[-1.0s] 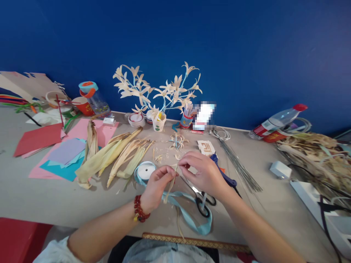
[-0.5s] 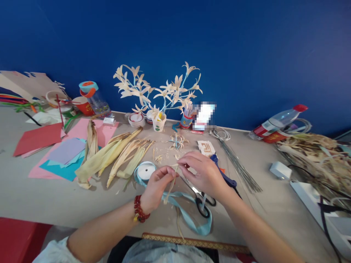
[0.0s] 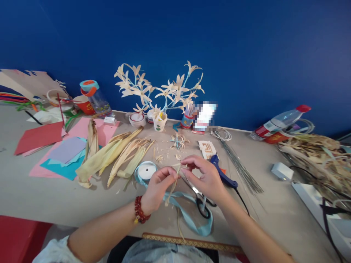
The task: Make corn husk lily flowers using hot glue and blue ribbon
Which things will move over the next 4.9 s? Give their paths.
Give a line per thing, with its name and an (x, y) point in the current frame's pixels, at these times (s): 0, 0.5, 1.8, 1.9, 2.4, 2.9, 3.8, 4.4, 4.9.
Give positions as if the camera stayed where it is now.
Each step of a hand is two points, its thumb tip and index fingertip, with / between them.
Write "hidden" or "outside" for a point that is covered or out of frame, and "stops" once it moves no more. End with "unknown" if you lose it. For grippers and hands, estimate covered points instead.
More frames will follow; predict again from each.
corn husk flower on a stem: (178, 172) (179, 172) (179, 173) (179, 173) (179, 174) (179, 174) (182, 185) (185, 177) (186, 177)
left hand: (177, 174)/(175, 178) (178, 174)/(176, 179) (180, 176)/(177, 180) (180, 176)/(177, 181) (179, 176)/(177, 182) (179, 176)/(177, 180) (183, 188)/(181, 193) (183, 182)/(183, 182) (184, 183)/(183, 186)
right hand: (183, 169)/(182, 165) (184, 169)/(181, 168) (184, 170)/(182, 168) (184, 170)/(182, 169) (184, 171)/(182, 170) (186, 169)/(183, 165) (184, 184)/(185, 185) (186, 179)/(188, 183) (187, 181)/(188, 186)

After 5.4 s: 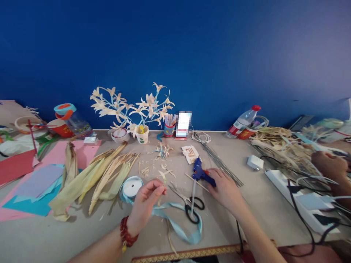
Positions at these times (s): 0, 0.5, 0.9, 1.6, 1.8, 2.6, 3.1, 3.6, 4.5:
blue hot glue gun: (200, 173) (202, 169) (216, 157) (191, 189) stops
corn husk flower on a stem: (165, 182) (164, 180) (163, 179) (159, 175) stops
left hand: (163, 186)/(164, 192) (163, 185)/(164, 191) (162, 185)/(163, 191) (158, 181)/(159, 186) stops
right hand: (209, 181)/(205, 171) (211, 176)/(204, 167) (217, 160)/(209, 164) (186, 196)/(183, 198) (186, 196)/(185, 199) (186, 197)/(189, 202) stops

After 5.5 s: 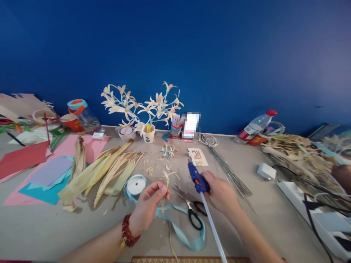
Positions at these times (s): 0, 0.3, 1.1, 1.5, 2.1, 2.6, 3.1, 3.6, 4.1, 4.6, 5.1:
blue hot glue gun: (198, 179) (203, 173) stops
corn husk flower on a stem: (167, 182) (166, 181) (157, 175) (163, 182) (167, 186) stops
corn husk petal: (174, 174) (174, 174) (166, 168) (168, 177) (167, 181) (167, 180) (168, 180) (168, 181) stops
left hand: (166, 187)/(165, 193) (163, 185)/(163, 191) (157, 178)/(157, 184) (163, 184)/(163, 189) (167, 189)/(166, 194) (167, 189)/(167, 195) (167, 190)/(166, 196) stops
right hand: (201, 185)/(201, 181) (211, 179)/(207, 172) (167, 164)/(167, 165) (176, 180)/(176, 177) (175, 182)/(174, 179) (175, 182)/(172, 180) (174, 184)/(173, 175) (174, 183)/(173, 176) (175, 184)/(172, 179) (175, 185)/(173, 179) (175, 185)/(174, 176)

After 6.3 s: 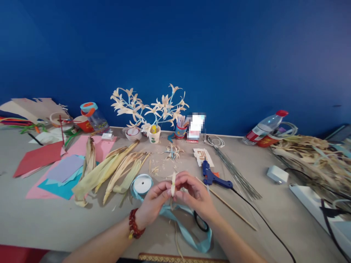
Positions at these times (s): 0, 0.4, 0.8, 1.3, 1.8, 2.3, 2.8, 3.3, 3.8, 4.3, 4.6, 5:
blue hot glue gun: (211, 176) (211, 176) (209, 175) (218, 169) (215, 203) (202, 204) (201, 204) (201, 204) (199, 205) (208, 190) (211, 174) (209, 176)
corn husk flower on a stem: (173, 186) (171, 182) (171, 180) (171, 180) (171, 179) (170, 179) (170, 180) (171, 179) (170, 179) (169, 179) (162, 176) (156, 172)
left hand: (172, 189)/(173, 194) (171, 185)/(172, 195) (171, 185)/(172, 194) (171, 185)/(171, 193) (170, 183)/(171, 192) (169, 185)/(170, 193) (169, 185)/(171, 193) (170, 185)/(170, 192) (170, 184)/(170, 192) (170, 183)/(171, 192) (163, 179)/(165, 187) (158, 177)/(161, 183)
right hand: (179, 192)/(176, 186) (182, 187)/(180, 182) (227, 190)/(215, 175) (216, 173)/(215, 171) (206, 208)/(206, 196) (197, 210)/(198, 209) (197, 210)/(200, 208) (197, 209)/(201, 209) (197, 211)/(202, 211) (209, 194)/(206, 188) (219, 180)/(216, 173) (210, 170)/(210, 164)

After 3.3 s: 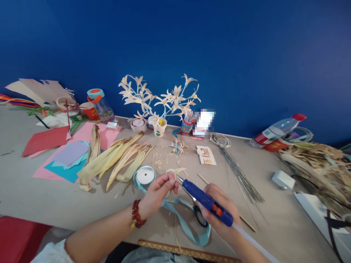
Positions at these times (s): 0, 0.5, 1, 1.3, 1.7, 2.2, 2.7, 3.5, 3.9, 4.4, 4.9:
blue hot glue gun: (207, 202) (206, 202) (215, 189) (217, 172) (216, 175) stops
corn husk flower on a stem: (175, 174) (174, 174) (174, 173) (167, 170) (161, 165) (163, 167) (165, 168) (173, 174) (177, 175) stops
corn husk petal: hidden hidden hidden hidden hidden (173, 152) (183, 173) (183, 185) (186, 179) (183, 178) (182, 179)
left hand: (174, 180)/(174, 186) (174, 178)/(174, 186) (175, 177)/(175, 186) (168, 173)/(169, 181) (163, 170)/(165, 176) (164, 173)/(166, 179) (166, 172)/(169, 177) (174, 179)/(174, 187) (177, 181)/(177, 188) stops
right hand: (201, 206)/(204, 206) (201, 207)/(205, 208) (213, 192)/(210, 186) (223, 180)/(220, 173) (215, 168)/(216, 163) (173, 151)/(172, 151) (186, 169)/(187, 174) (182, 186)/(180, 183) (187, 179)/(185, 178) (183, 176)/(182, 177) (183, 176)/(182, 177)

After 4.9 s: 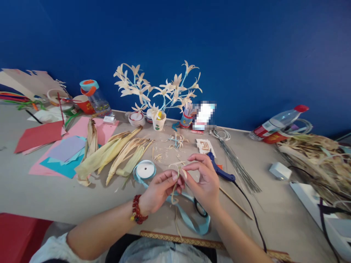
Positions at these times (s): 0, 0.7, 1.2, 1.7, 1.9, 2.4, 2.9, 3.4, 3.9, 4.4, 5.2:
corn husk flower on a stem: (179, 169) (179, 168) (179, 168) (181, 178) (182, 179) (182, 180) (182, 180) (180, 175) (179, 172) (181, 176) (179, 173)
corn husk petal: (184, 172) (184, 169) (184, 170) (187, 185) (188, 186) (188, 187) (188, 187) hidden hidden hidden hidden
left hand: (179, 176)/(179, 183) (178, 176)/(179, 183) (179, 176)/(179, 185) (179, 180)/(184, 190) (179, 181)/(184, 192) (180, 182)/(184, 191) (180, 181)/(185, 191) (176, 179)/(180, 182) (176, 176)/(177, 179) (177, 179)/(179, 185) (174, 177)/(177, 184)
right hand: (185, 170)/(184, 171) (186, 172)/(187, 165) (185, 172)/(186, 164) (186, 179)/(190, 164) (186, 179)/(189, 165) (186, 180)/(188, 165) (188, 180)/(190, 165) (206, 165)/(204, 160) (227, 166)/(223, 161) (214, 171)/(212, 173) (172, 144)/(170, 146)

